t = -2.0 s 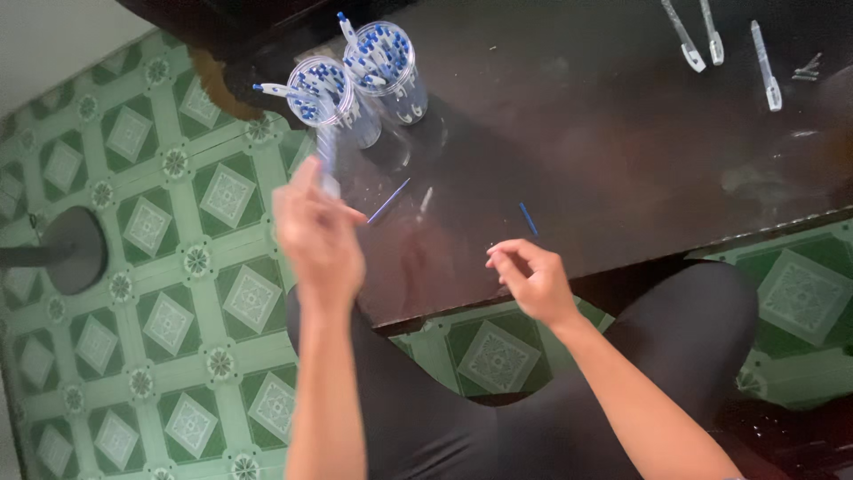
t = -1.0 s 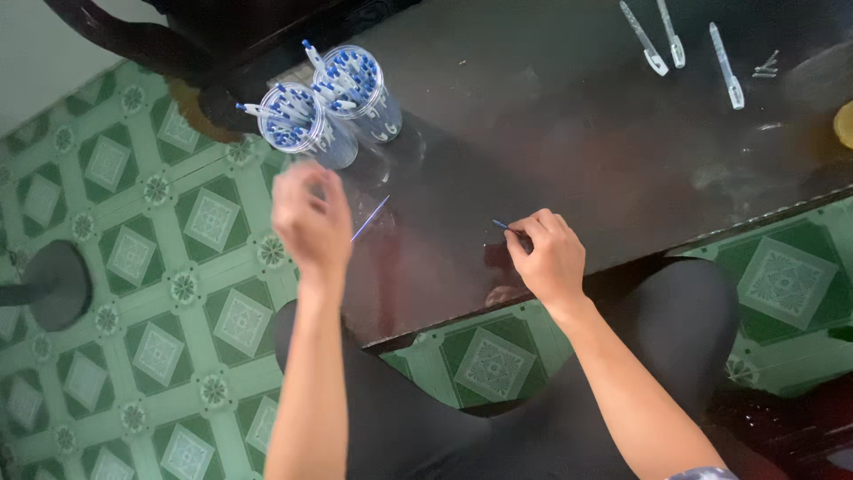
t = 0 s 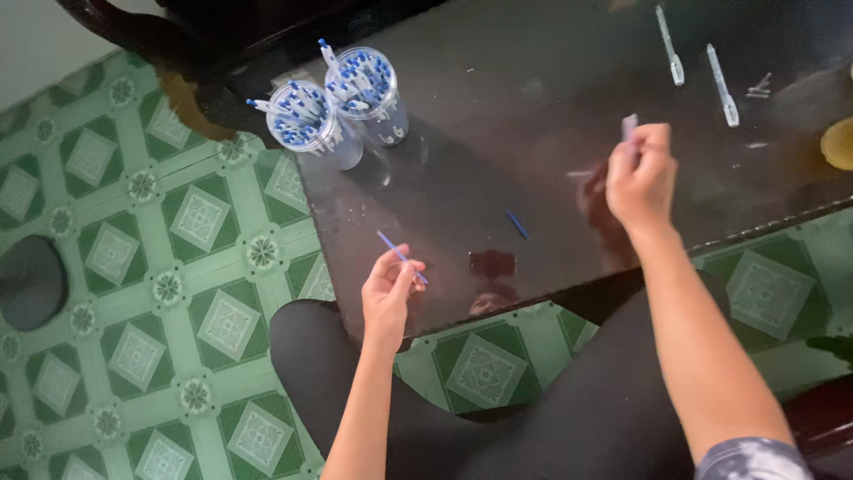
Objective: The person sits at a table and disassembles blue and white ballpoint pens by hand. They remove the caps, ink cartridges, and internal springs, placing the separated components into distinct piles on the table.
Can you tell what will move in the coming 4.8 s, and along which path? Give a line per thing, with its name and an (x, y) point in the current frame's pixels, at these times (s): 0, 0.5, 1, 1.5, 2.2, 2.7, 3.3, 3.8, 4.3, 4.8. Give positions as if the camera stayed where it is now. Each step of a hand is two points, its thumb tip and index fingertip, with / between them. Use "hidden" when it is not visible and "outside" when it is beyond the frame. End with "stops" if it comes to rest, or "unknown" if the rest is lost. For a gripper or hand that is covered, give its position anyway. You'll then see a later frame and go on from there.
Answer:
blue ink cartridge: (401, 257) (395, 276) (465, 276) (463, 283) (466, 285) (451, 290) (459, 300) (470, 302) (454, 301) (439, 301)
translucent pen barrel with white clip: (630, 136) (776, 82) (655, 146) (523, 231) (526, 236) (490, 256) (537, 219) (491, 256) (480, 265) (386, 269)
left hand: (409, 267)/(407, 249) (401, 281)/(403, 271) (461, 295)/(472, 284) (455, 303)/(464, 294) (456, 301)/(467, 292) (450, 295)/(457, 290) (463, 312)/(460, 311) (474, 315)/(465, 311) (476, 308)/(456, 284) (415, 284)/(414, 275)
right hand: (627, 145)/(632, 143) (768, 109)/(755, 105) (594, 177)/(593, 164) (481, 256)/(475, 247) (484, 257)/(480, 249) (459, 279)/(459, 263) (523, 228)/(513, 224) (477, 255)/(479, 258) (459, 274)/(464, 274) (513, 235)/(524, 224)

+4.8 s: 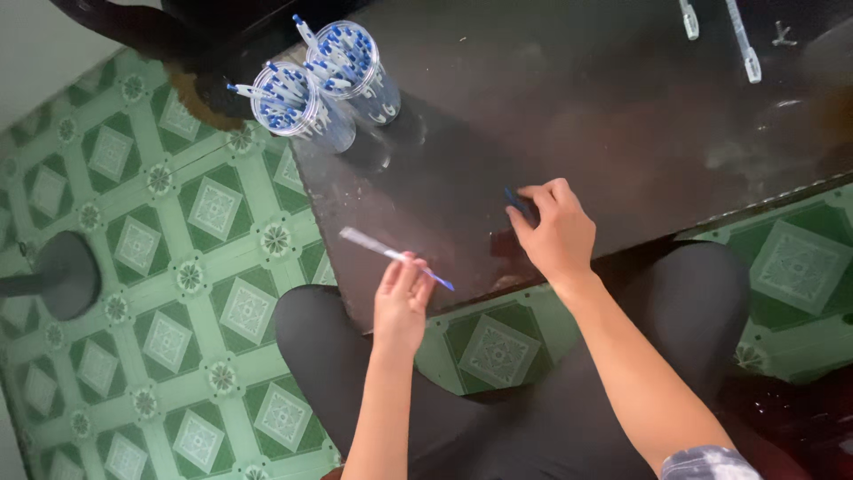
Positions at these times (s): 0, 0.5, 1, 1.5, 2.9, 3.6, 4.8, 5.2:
blue ink cartridge: (437, 279) (412, 261) (418, 263) hidden hidden hidden hidden hidden
translucent pen barrel with white clip: (380, 248) (354, 254) (367, 256) (394, 253) (407, 255) (231, 107) hidden hidden
blue pen plunger: (518, 204) (444, 262) (440, 265) (440, 270) hidden hidden hidden hidden
left hand: (412, 262)/(411, 254) (386, 257)/(385, 250) (408, 259)/(407, 251) (425, 259)/(429, 259) (407, 254)/(409, 246) (216, 142)/(216, 135) (407, 229)/(400, 228) (407, 227)/(402, 235)
right hand: (511, 209)/(523, 197) (458, 265)/(458, 265) (452, 267)/(450, 268) (450, 277)/(444, 272) (457, 263)/(452, 264) (502, 213)/(494, 218) (592, 151)/(589, 160) (588, 158)/(587, 169)

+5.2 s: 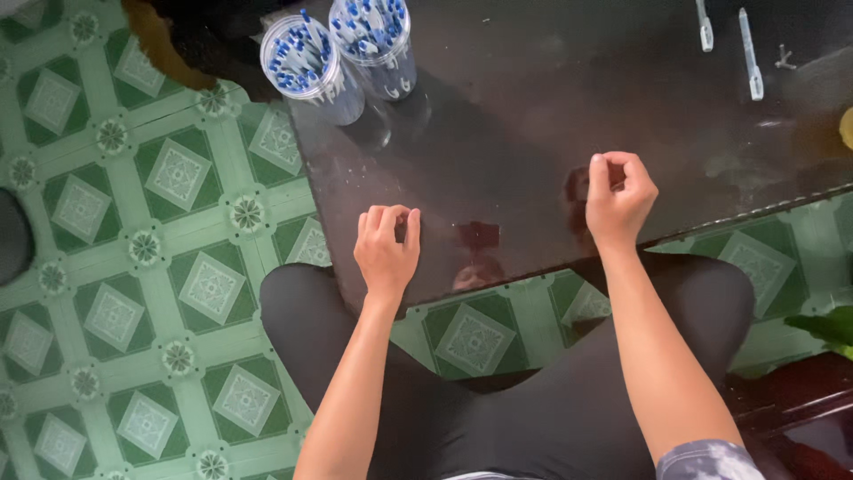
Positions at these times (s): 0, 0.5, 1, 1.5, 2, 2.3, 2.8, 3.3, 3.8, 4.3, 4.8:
translucent pen barrel with white clip: (704, 21) (704, 21) (704, 21) (704, 21) (704, 21) outside (813, 21) stops
left hand: (415, 211)/(408, 219) (415, 203)/(408, 210) (416, 205)/(412, 214) (417, 211)/(409, 218) (411, 203)/(404, 216) (410, 206)/(399, 222) (412, 205)/(402, 222) (413, 209)/(401, 223) (423, 222)/(404, 230) (331, 258)/(303, 257) (326, 254)/(305, 267)
right hand: (602, 156)/(599, 167) (501, 336)/(516, 340) (491, 301)/(498, 309) (575, 191)/(561, 190) (696, 11)/(738, 5) outside (701, 31)/outside (527, 211)/(538, 179) (529, 214)/(541, 181) (342, 29)/outside (341, 40)/(332, 7)

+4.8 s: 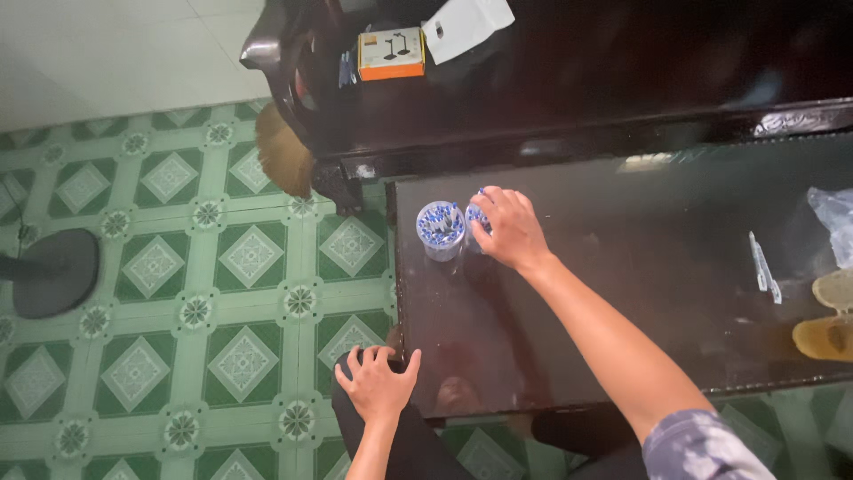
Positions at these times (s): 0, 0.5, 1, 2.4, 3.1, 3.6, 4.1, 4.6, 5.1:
clear plastic cup: (482, 227) (504, 264) (515, 373) (483, 366) (478, 351) (485, 352) (499, 350) (478, 347) (463, 348)
bunch of blue and white pens: (480, 217) (502, 256) (515, 368) (519, 361) (523, 351) (525, 343) (528, 343) (547, 336) (550, 339)
left hand: (417, 354)/(395, 362) (418, 353)/(391, 354) (499, 412)/(469, 354) (510, 400)/(504, 348) (509, 378)/(509, 339) (509, 384)/(508, 330) (509, 382)/(504, 325) (489, 382)/(484, 322) (470, 383)/(458, 323)
right hand: (475, 223)/(475, 205) (497, 269)/(504, 263) (503, 415)/(530, 374) (547, 342)/(535, 326) (542, 333)/(526, 322) (545, 327)/(531, 322) (557, 333)/(564, 322) (582, 353)/(600, 340) (546, 396)/(579, 359)

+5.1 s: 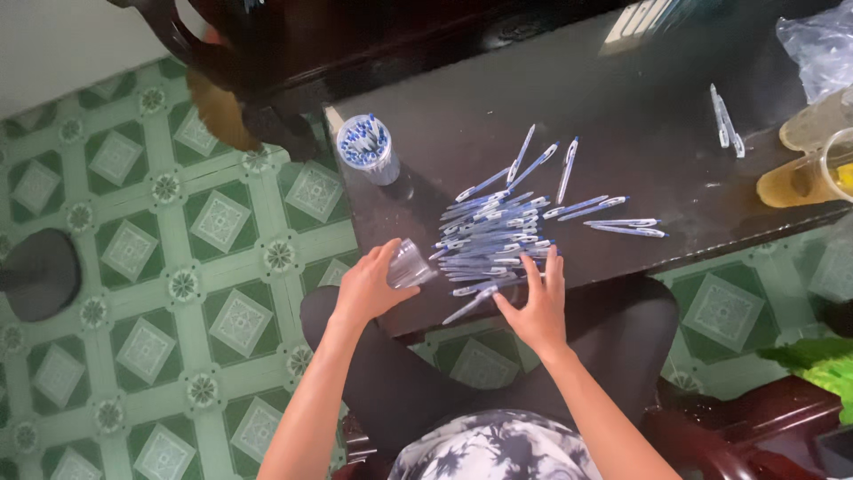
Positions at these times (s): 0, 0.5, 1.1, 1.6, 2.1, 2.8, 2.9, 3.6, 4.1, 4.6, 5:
clear plastic cup: (407, 265) (392, 260) (392, 247) (400, 246) stops
bunch of blue and white pens: (493, 240) (496, 235) (492, 240) (492, 240) (492, 222) (491, 205) (491, 206) (491, 206) (491, 206) (491, 199) (496, 198)
left hand: (417, 296)/(399, 242) (411, 283)/(373, 235) (421, 263)/(369, 238) (397, 302)/(349, 278) (361, 312)/(326, 299) (355, 311)/(325, 302) (357, 316)/(325, 306) (339, 335)/(309, 326) (361, 327)/(330, 311) (365, 334)/(335, 315) (443, 355)/(434, 339)
right hand: (495, 296)/(524, 253) (473, 314)/(468, 279) (506, 317)/(510, 297) (485, 309)/(502, 270) (459, 275)/(453, 226) (482, 269)/(492, 231) (484, 266)/(496, 227) (485, 259)/(504, 224) (473, 261)/(489, 215) (462, 247)/(466, 198) (544, 211)/(546, 187)

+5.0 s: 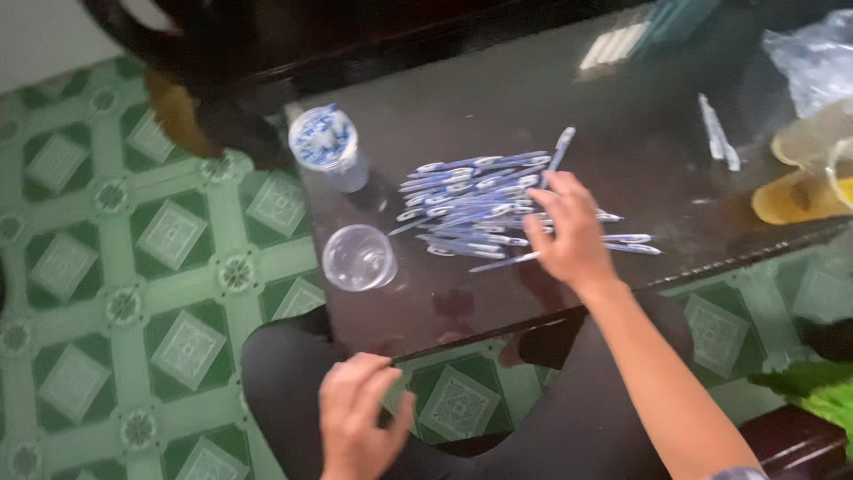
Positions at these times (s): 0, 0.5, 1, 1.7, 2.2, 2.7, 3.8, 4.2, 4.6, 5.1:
bunch of blue and white pens: (473, 204) (473, 204) (476, 203) (482, 200) (485, 198) (488, 195) (487, 193) (481, 188) stops
pair of blue and white pens: (628, 243) (579, 243) (521, 244) hidden hidden hidden hidden hidden hidden hidden
blue and white ballpoint pen: (565, 204) (565, 204) (565, 204) (555, 190) (530, 178) (533, 178) (590, 170) (500, 197) hidden hidden
blue and white ballpoint pen: (558, 152) (558, 152) (558, 152) (558, 152) (558, 152) (558, 152) (558, 152) (558, 152) (562, 153) (473, 143)
left hand: (408, 393)/(396, 373) (500, 285)/(490, 275) (460, 267)/(451, 251) (476, 263)/(467, 207) (477, 263)/(471, 208) (483, 264)/(473, 207) (487, 258)/(479, 207) (486, 259)/(476, 209) (485, 260)/(478, 206) (482, 257)/(471, 203)
right hand: (528, 218)/(530, 192) (593, 266)/(602, 235) (530, 246)/(525, 224) (556, 222)/(561, 196) (530, 235)/(536, 208) (548, 222)/(556, 202) (625, 188)/(622, 183) (515, 203)/(512, 203) (566, 159)/(561, 153) (490, 152)/(470, 145)

